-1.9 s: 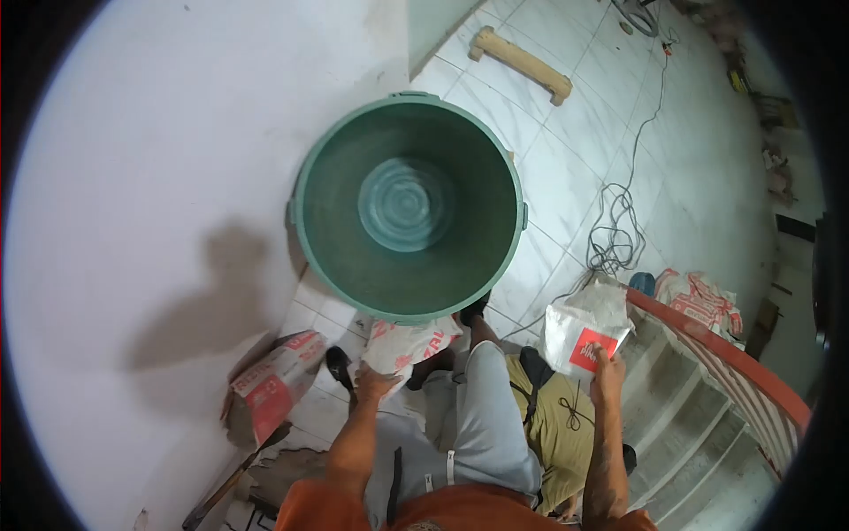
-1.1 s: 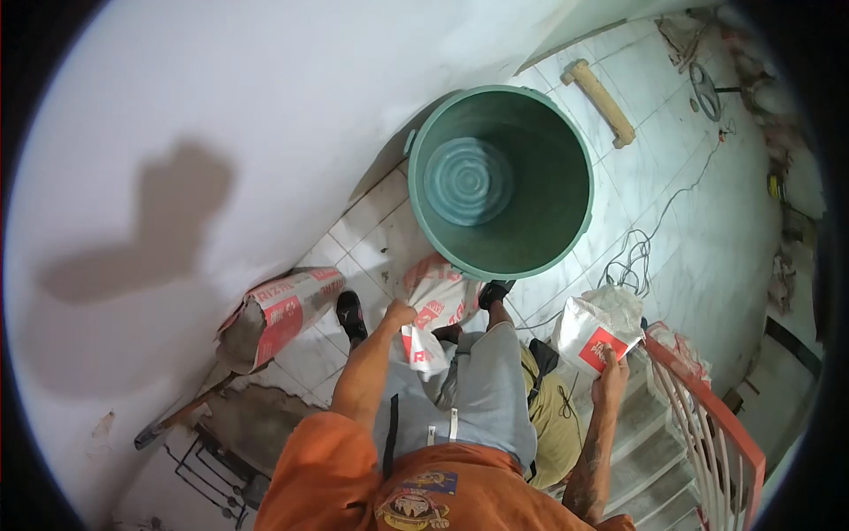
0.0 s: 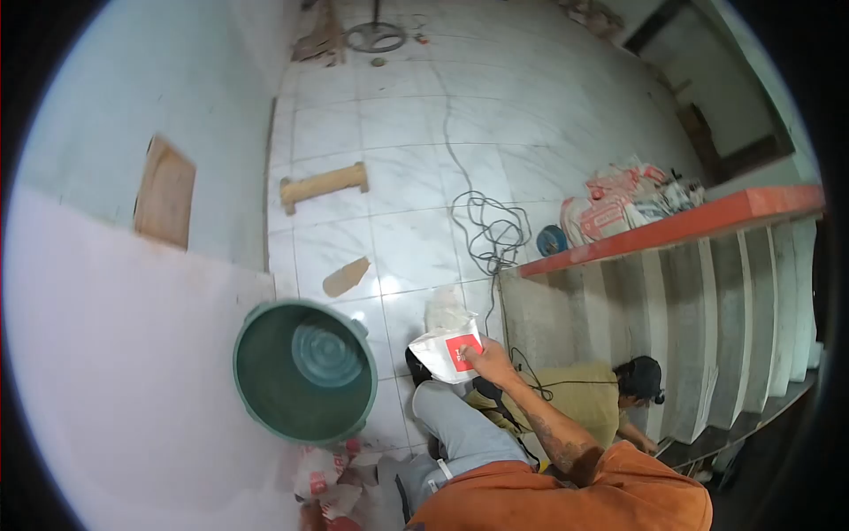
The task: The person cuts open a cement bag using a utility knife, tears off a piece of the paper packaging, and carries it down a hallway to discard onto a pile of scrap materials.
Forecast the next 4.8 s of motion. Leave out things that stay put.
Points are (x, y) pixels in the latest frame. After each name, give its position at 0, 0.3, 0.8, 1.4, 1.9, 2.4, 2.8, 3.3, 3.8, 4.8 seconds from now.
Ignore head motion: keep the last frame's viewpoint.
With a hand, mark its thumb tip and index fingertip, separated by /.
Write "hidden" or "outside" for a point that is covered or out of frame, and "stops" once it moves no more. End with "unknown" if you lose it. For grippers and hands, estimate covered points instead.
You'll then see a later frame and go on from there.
torn cement bag piece with red label: (447, 340) (523, 272) (569, 136) (614, 69) (638, 46) (683, 75) (693, 75) (717, 101) (731, 127) (756, 174)
left hand: (314, 495)/(309, 499) (334, 455)/(329, 454) (351, 255)/(351, 252) (605, 56)/(599, 56) (629, 41)/(627, 41) (677, 67)/(677, 69) (688, 69)/(687, 71) (714, 97)/(712, 100) (731, 123)/(731, 122) (755, 170)/(756, 171)
right hand: (465, 347)/(464, 344) (538, 286)/(535, 284) (583, 142)/(579, 153) (624, 77)/(619, 80) (648, 49)/(644, 55) (685, 72)/(682, 77) (698, 74)/(694, 77) (722, 101)/(718, 103) (732, 130)/(729, 132) (755, 173)/(753, 174)

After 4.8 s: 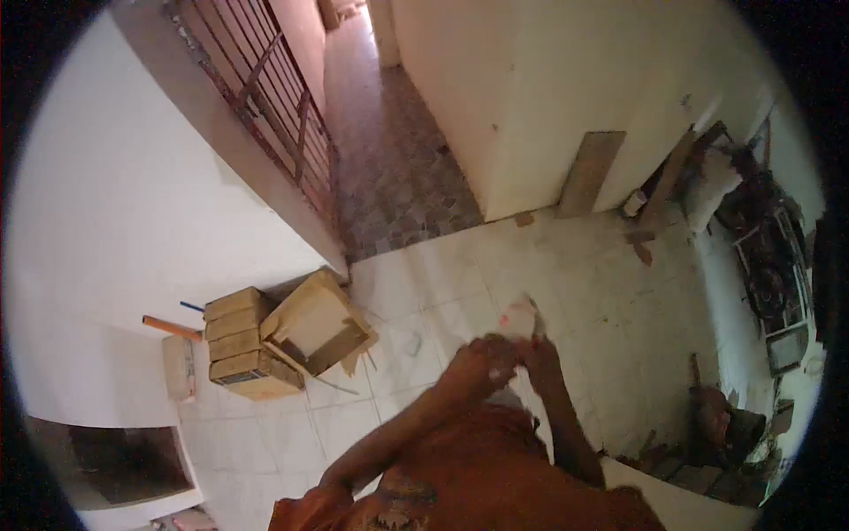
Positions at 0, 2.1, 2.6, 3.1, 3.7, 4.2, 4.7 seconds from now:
torn cement bag piece with red label: (516, 328) hidden (365, 12) (351, 3) outside outside outside
left hand: (509, 376)/(517, 351) (313, 50)/(314, 53) (325, 49)/(325, 52) (318, 27)/(317, 28) (333, 21)/(332, 23) (341, 5)/(341, 6) (361, 1)/(361, 2)
right hand: (516, 344)/(512, 343) (397, 56)/(403, 56) (367, 12)/(368, 13) (351, 1)/(354, 2) outside outside outside

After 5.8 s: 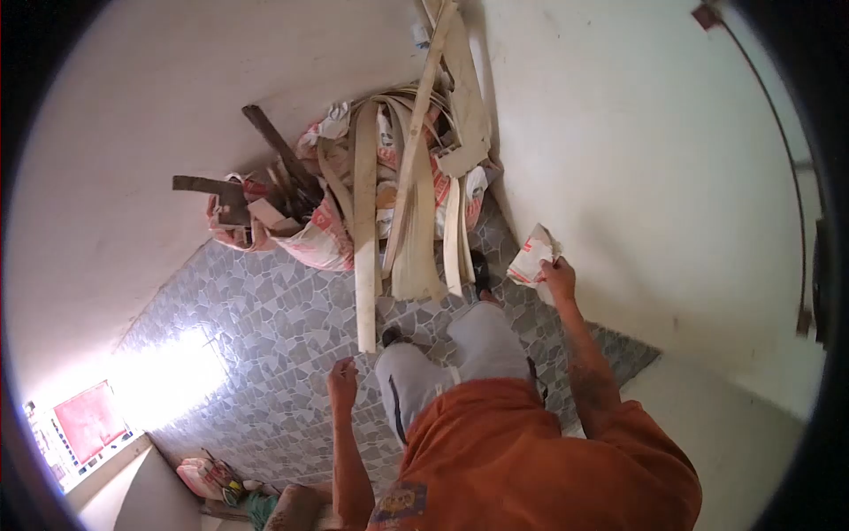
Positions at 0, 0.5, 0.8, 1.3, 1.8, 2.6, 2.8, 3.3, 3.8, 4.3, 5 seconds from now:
torn cement bag piece with red label: (533, 259) (528, 206) (526, 205) (501, 152) (492, 167) hidden hidden hidden hidden hidden hidden
left hand: (353, 364)/(352, 359) (488, 206)/(487, 200) (488, 180)/(488, 169) (486, 189)/(490, 181) (492, 194)/(493, 191) (475, 239)/(469, 232) (460, 232)/(471, 232) (512, 310)/(527, 302) (432, 413)/(429, 412) (621, 370)/(621, 365) (717, 344)/(716, 343)
right hand: (542, 261)/(544, 265) (538, 208)/(542, 212) (534, 207)/(537, 209) (508, 156)/(512, 160) (487, 187)/(491, 185) (516, 168)/(513, 171) (558, 175)/(552, 166) (539, 353)/(539, 342) (559, 479)/(556, 483) (606, 462)/(601, 461) (676, 422)/(672, 423)

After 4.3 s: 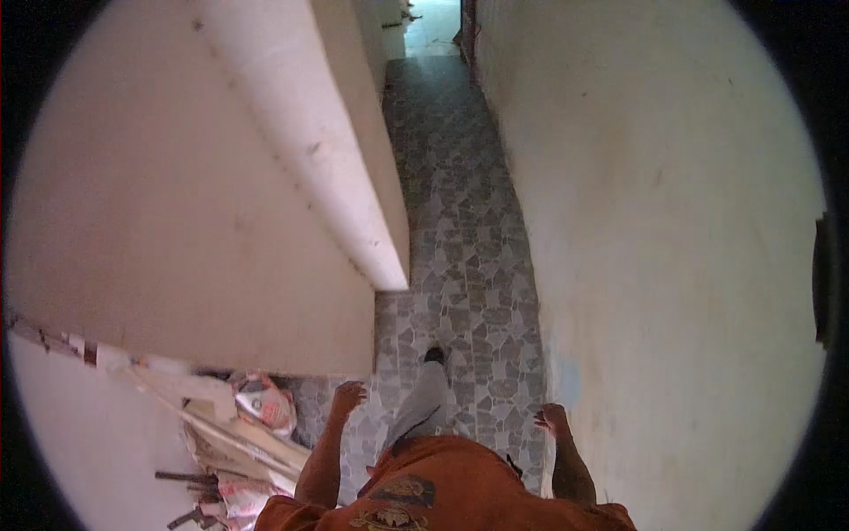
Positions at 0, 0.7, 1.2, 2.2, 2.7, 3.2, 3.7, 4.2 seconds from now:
left hand: (361, 390)/(364, 384) (467, 173)/(468, 172) (425, 150)/(424, 155) (401, 50)/(398, 53) (393, 29)/(391, 32) outside outside outside
right hand: (542, 405)/(539, 408) (563, 256)/(560, 265) (530, 135)/(534, 137) (467, 53)/(468, 54) (448, 23)/(448, 24) (446, 22)/(446, 24) outside (447, 1)/(447, 2)

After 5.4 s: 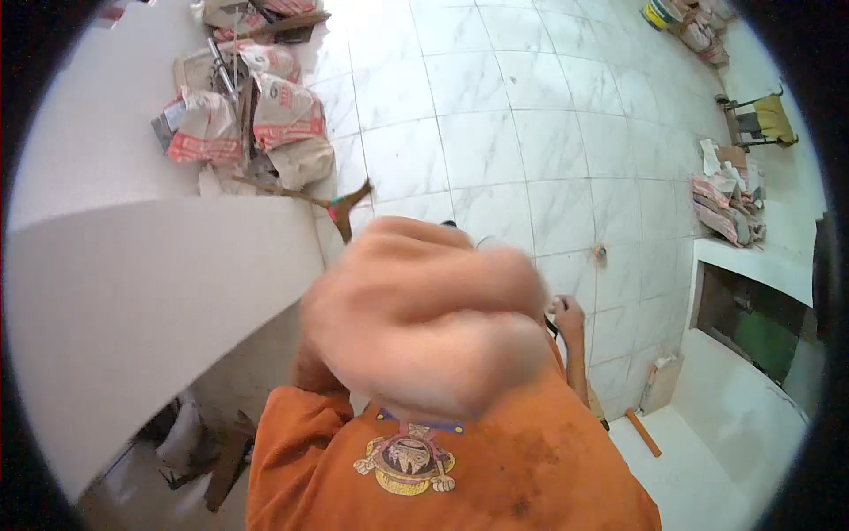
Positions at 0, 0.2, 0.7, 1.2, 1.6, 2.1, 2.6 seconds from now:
left hand: (519, 378)/(496, 345) outside unknown
right hand: (558, 297)/(558, 297) (599, 167)/(596, 163) unknown

